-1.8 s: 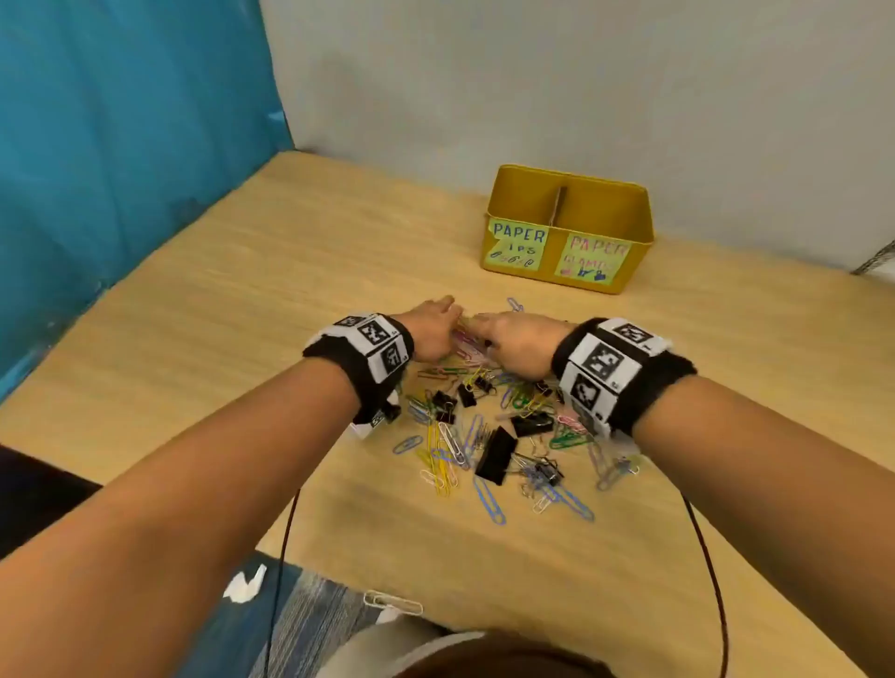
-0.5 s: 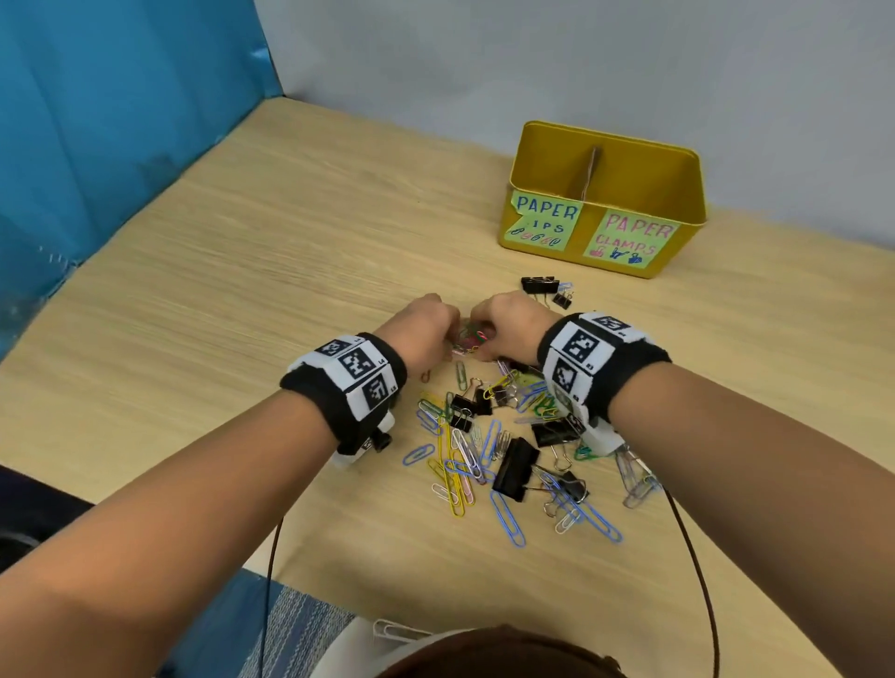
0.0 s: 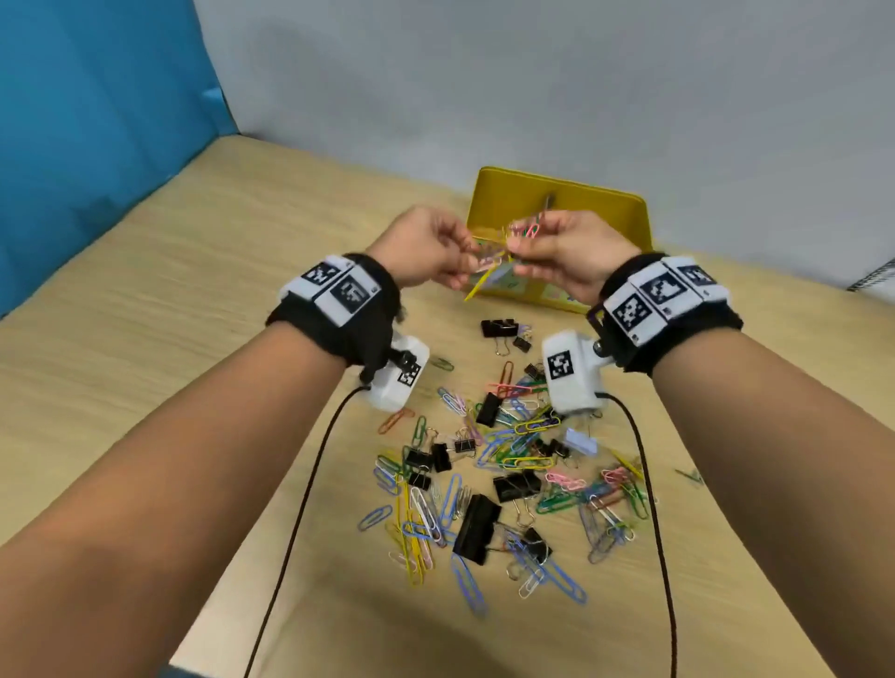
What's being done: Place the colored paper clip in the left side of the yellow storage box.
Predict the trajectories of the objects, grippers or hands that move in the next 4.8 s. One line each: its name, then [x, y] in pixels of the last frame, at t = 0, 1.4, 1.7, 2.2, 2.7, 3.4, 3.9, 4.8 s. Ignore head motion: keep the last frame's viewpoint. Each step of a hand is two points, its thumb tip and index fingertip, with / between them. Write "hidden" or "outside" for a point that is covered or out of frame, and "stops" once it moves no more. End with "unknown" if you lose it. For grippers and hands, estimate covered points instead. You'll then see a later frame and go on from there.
medium black binder clip: [499, 328] [499, 328] [492, 315] [471, 350] [446, 339] stops
small bunch of colored paper clips: hidden hidden hidden hidden [505, 410] [492, 393] [472, 389] [460, 390]
left hand: [468, 269]/[470, 256] [443, 375]/[486, 353] [461, 348]/[500, 321] [454, 382]/[504, 367] [439, 409]/[456, 374] [462, 441]/[449, 376] [415, 432]/[431, 397] [441, 415]/[440, 367]
right hand: [508, 244]/[514, 231] [555, 346]/[519, 355] [520, 359]/[499, 359] [554, 334]/[537, 335] [512, 395]/[510, 385] [511, 402]/[508, 381] [491, 397]/[484, 373] [490, 375]/[462, 364]

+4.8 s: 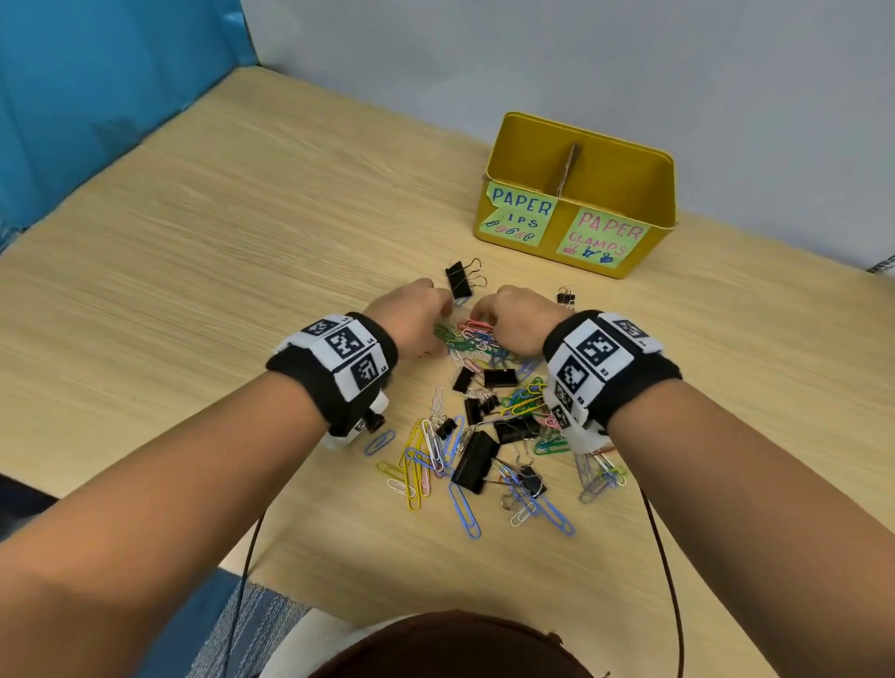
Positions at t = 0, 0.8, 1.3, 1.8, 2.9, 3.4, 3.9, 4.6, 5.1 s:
small bunch of colored paper clips: [468, 335] [494, 309] [553, 125] hidden hidden hidden hidden hidden hidden
bunch of blue and yellow paper clips: hidden hidden [424, 454] [424, 454] [435, 435] [444, 407] [455, 396] [473, 350] [482, 348]
left hand: [448, 357]/[450, 312] [453, 328]/[455, 316] [545, 153]/[540, 144] [488, 273]/[483, 257] [406, 463]/[456, 407] [415, 479]/[400, 448] [453, 430]/[436, 378] [455, 369]/[457, 333] [442, 341]/[443, 341]
right hand: [500, 322]/[472, 311] [502, 324]/[501, 323] [546, 150]/[551, 135] [497, 333]/[490, 322] [510, 412]/[503, 394] [493, 405]/[484, 402] [491, 421]/[491, 406] [482, 371]/[473, 331] [514, 347]/[508, 341]

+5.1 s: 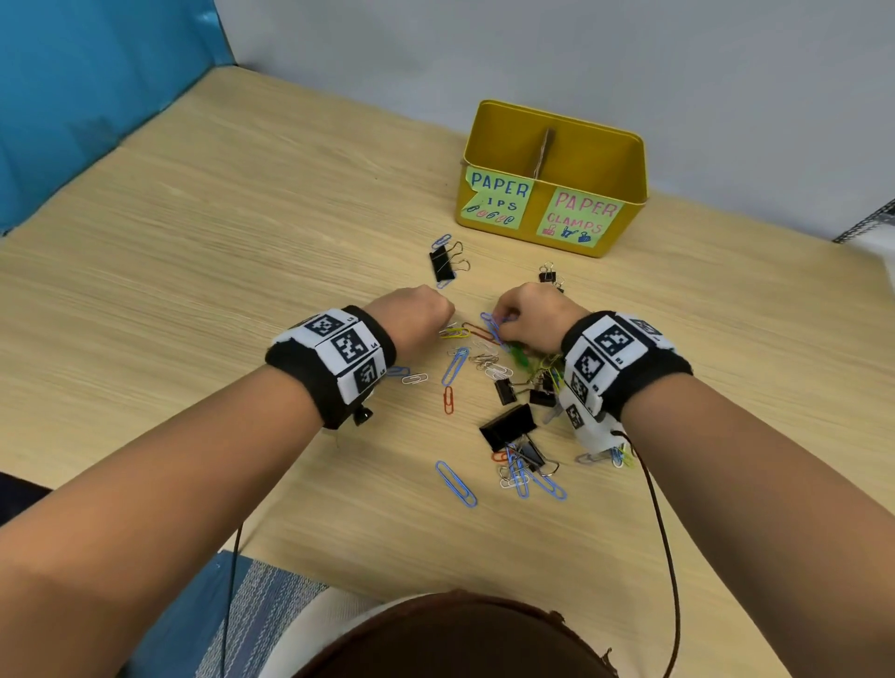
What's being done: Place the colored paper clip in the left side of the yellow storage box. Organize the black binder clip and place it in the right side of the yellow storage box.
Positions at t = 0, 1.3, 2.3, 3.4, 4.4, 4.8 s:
medium black binder clip: [442, 264] [442, 264] [451, 252] [387, 252] stops
bunch of blue and yellow paper clips: [468, 328] [499, 167] [499, 165] hidden hidden hidden
heap of colored paper clips: hidden hidden [561, 352] [561, 352] [551, 342] [547, 341]
black binder clip: hidden hidden hidden [584, 341] [557, 320] [541, 283]
left hand: [429, 324]/[431, 324] [489, 168]/[487, 158] [444, 261]/[469, 209] [501, 362]/[497, 361] [531, 313]/[536, 283] [537, 299]/[535, 288]
right hand: [500, 325]/[494, 320] [533, 151]/[521, 140] [548, 257]/[521, 254] [607, 316]/[586, 316] [547, 308]/[550, 314] [533, 272]/[525, 296]

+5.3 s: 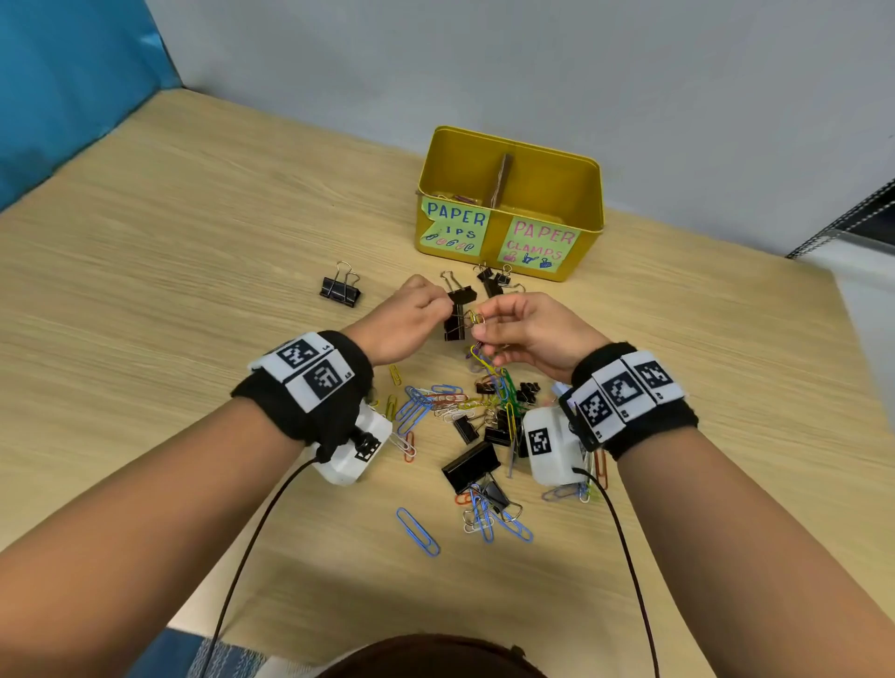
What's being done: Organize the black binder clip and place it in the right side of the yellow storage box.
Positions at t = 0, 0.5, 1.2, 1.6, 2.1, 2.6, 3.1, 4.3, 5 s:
large black binder clip: [470, 467] [470, 467] [470, 467] [470, 467] [470, 467] [470, 467] [470, 467] [452, 480] [412, 532]
heap of colored paper clips: [496, 375] [469, 390] stops
black binder clip: [453, 324] [379, 457] stops
tiny black binder clip: [484, 389] [484, 389] [471, 386] [469, 377] [417, 325] [369, 278] stops
medium black binder clip: [530, 428] [530, 428] [530, 428] [530, 428] [530, 428] [530, 428] [530, 428] hidden [606, 626]
left hand: [443, 300]/[451, 318] [435, 383]/[415, 375] [472, 361]/[478, 370] [477, 388]/[477, 387] [403, 299]/[426, 273] [442, 307]/[445, 298] [422, 358]/[461, 348] [441, 478]/[502, 446] [449, 525]/[474, 474]
right hand: [471, 334]/[469, 323] [495, 351]/[490, 343] [540, 365]/[527, 360] [535, 302]/[500, 284] [499, 328]/[456, 294] [507, 308]/[466, 286] [550, 332]/[535, 328] [514, 515]/[483, 485] [557, 502]/[539, 497]

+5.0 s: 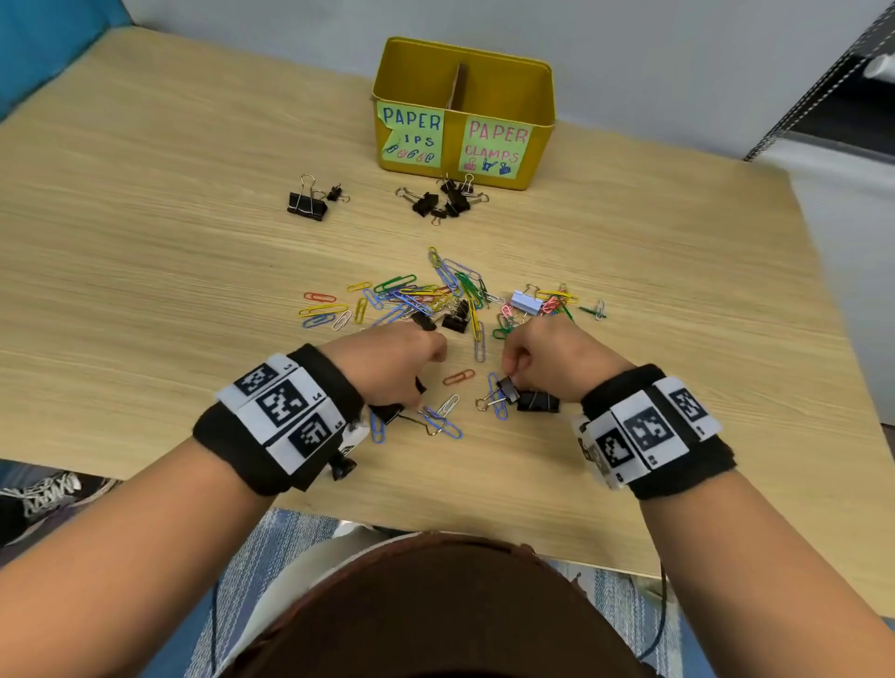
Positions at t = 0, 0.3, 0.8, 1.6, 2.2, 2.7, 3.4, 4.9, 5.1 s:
large black binder clip: [389, 408] [391, 391] [460, 434] [452, 445] stops
black binder clip: [352, 347] [352, 347] [352, 347] hidden hidden hidden hidden hidden [339, 331]
small black binder clip: [422, 322] [422, 322] [422, 322] [422, 322] [428, 325] [396, 374] [377, 410] stops
small black binder clip: [454, 323] [454, 323] [454, 323] [454, 323] [452, 322] [444, 349] [447, 337] [434, 416] [434, 416]
medium black binder clip: [537, 401] [537, 408] [540, 378] stops
left hand: [421, 396]/[443, 356] [419, 379]/[426, 362] [481, 432]/[482, 406] [394, 422]/[404, 400] [418, 321]/[440, 312] [399, 383]/[400, 368] [436, 343]/[456, 334] [385, 306]/[425, 290] [340, 342]/[362, 322]
right hand: [519, 372]/[503, 371] [504, 384]/[489, 370] [543, 387]/[512, 393] [530, 367]/[533, 355] [470, 311]/[448, 289] [465, 308]/[442, 318] [489, 358]/[470, 365] [487, 302]/[458, 312] [486, 297]/[458, 308]

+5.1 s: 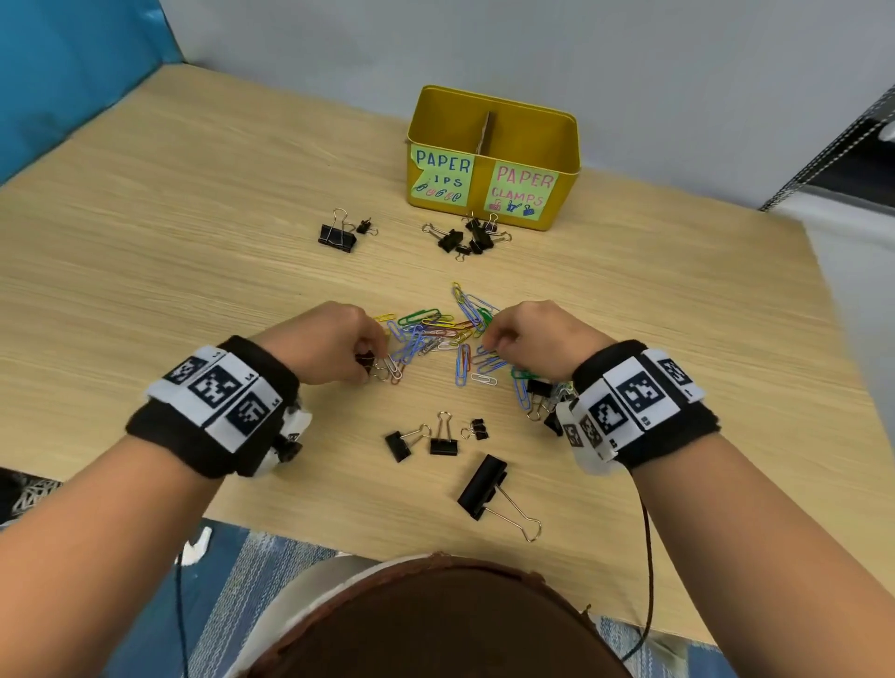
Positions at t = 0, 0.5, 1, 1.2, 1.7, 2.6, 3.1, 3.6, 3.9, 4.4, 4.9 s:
light blue binder clip: [547, 341] [547, 341] [545, 339] [536, 337] [559, 291] [559, 291] [559, 291] [559, 291] [559, 291] [559, 291] hidden
heap of colored paper clips: [450, 333] [450, 333] [450, 333] [475, 328] [487, 316] [487, 316] [475, 306] [474, 361] [458, 352] [457, 355] [452, 342]
black binder clip: [365, 362] [355, 430] [423, 450] stops
medium black binder clip: [554, 422] [554, 422] [554, 422] [554, 422] [554, 422] [554, 422] [565, 412] [565, 381] stops
small black binder clip: [538, 387] [538, 387] [538, 387] [538, 387] [547, 388] [525, 466] stops
left hand: [365, 373]/[386, 354] [376, 435]/[368, 416] [368, 345]/[395, 324] [425, 340]/[449, 306] [546, 387]/[555, 372] [541, 413]/[541, 420] [559, 389]/[572, 379] [493, 325]/[510, 316] [430, 303]/[464, 282] [421, 387]/[441, 305] [425, 327]/[443, 315]
right hand: [510, 336]/[481, 345] [416, 369]/[395, 376] [558, 338]/[546, 327] [543, 345]/[539, 329] [588, 313]/[579, 286] [564, 339]/[554, 334] [570, 412]/[572, 390] [586, 322]/[575, 321] [546, 315]/[523, 325] [493, 391]/[483, 319] [497, 328]/[477, 308]

